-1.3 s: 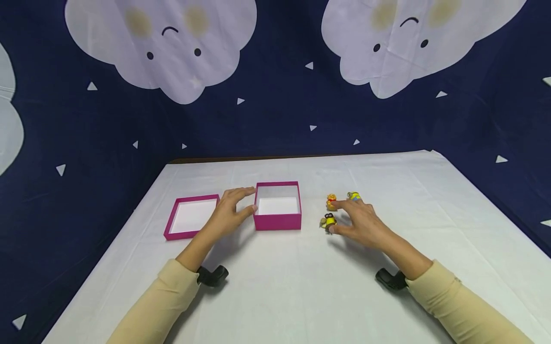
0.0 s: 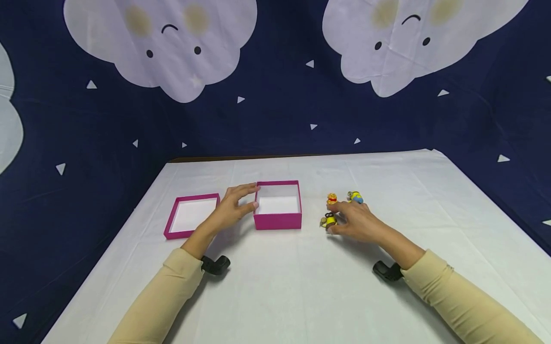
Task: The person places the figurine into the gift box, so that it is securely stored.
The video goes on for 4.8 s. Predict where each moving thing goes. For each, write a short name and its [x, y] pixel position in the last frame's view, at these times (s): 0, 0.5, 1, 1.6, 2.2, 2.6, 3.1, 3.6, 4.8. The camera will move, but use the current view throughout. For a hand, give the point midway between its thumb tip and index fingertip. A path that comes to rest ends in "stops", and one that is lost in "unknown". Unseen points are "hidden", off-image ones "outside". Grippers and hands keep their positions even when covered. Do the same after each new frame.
yellow minion figurine with black goggles: [329, 222] [330, 221] [330, 221] [324, 211] [309, 200] [296, 196] [281, 195] [272, 198] [265, 207]
right hand: [329, 219] [330, 221] [330, 220] [325, 212] [309, 201] [297, 197] [281, 195] [272, 199] [266, 207]

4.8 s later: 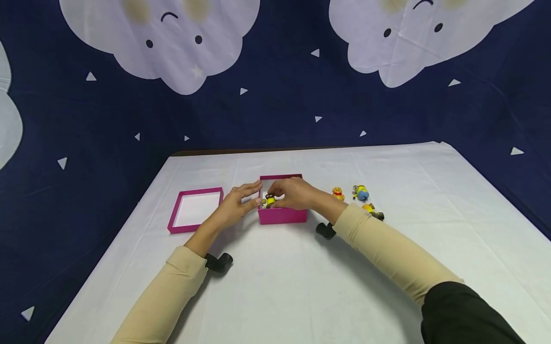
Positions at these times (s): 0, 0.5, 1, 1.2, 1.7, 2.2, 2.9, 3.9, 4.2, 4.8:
right hand: [270, 201] [271, 203] [273, 204] [273, 204] [273, 205] [273, 206] [276, 194] [310, 183] [320, 181] [331, 185]

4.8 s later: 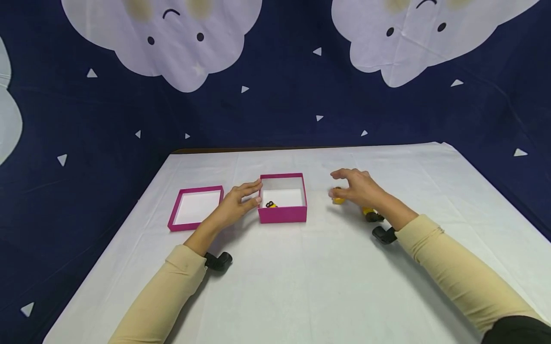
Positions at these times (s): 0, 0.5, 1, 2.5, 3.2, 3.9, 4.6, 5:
yellow minion figurine with dark outfit: [371, 213] [371, 213] [371, 213] [371, 213] [365, 212] [360, 210] [349, 199] [341, 195]
right hand: [332, 184] [341, 188] [355, 198] [371, 212] [362, 211] [357, 209] [347, 197] [337, 194]

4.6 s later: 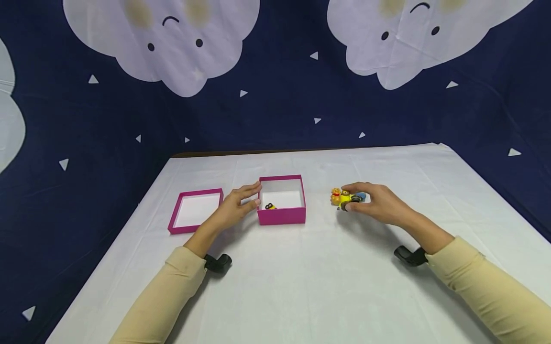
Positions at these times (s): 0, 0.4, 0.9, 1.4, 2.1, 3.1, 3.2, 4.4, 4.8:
yellow minion figurine with dark outfit: [346, 200] [338, 196] [325, 192] [310, 190] [296, 191] [289, 201] [289, 201] stops
right hand: [345, 199] [335, 195] [323, 192] [309, 189] [293, 190] [288, 201] [288, 201] stops

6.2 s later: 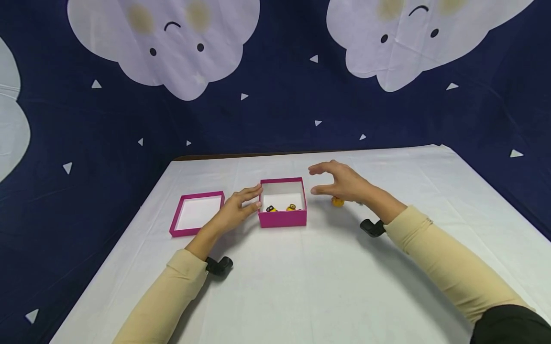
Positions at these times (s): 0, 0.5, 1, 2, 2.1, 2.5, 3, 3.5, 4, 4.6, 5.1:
Winnie the Pooh figurine: [337, 202] [337, 202] [337, 202] [337, 198] [337, 198] [337, 198] [334, 194] [325, 190] [314, 189] [292, 186] [278, 190]
right hand: [310, 182] [328, 186] [335, 191] [337, 197] [337, 197] [337, 197] [335, 194] [326, 190] [314, 188] [292, 185] [276, 189]

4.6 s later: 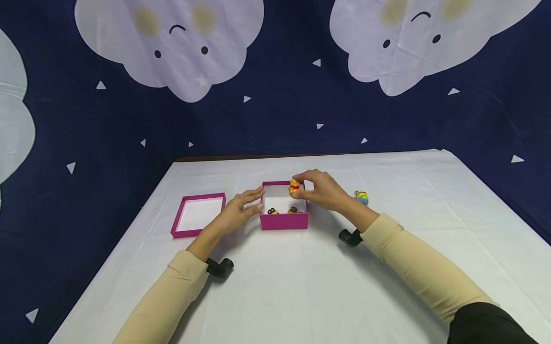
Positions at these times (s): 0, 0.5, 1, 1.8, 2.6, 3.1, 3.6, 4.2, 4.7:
Winnie the Pooh figurine: [294, 188] [280, 193] [275, 195] [273, 197] [271, 200] stops
right hand: [294, 188] [278, 192] [274, 194] [272, 197] [269, 203] [268, 202] [270, 204] [270, 197] [279, 187]

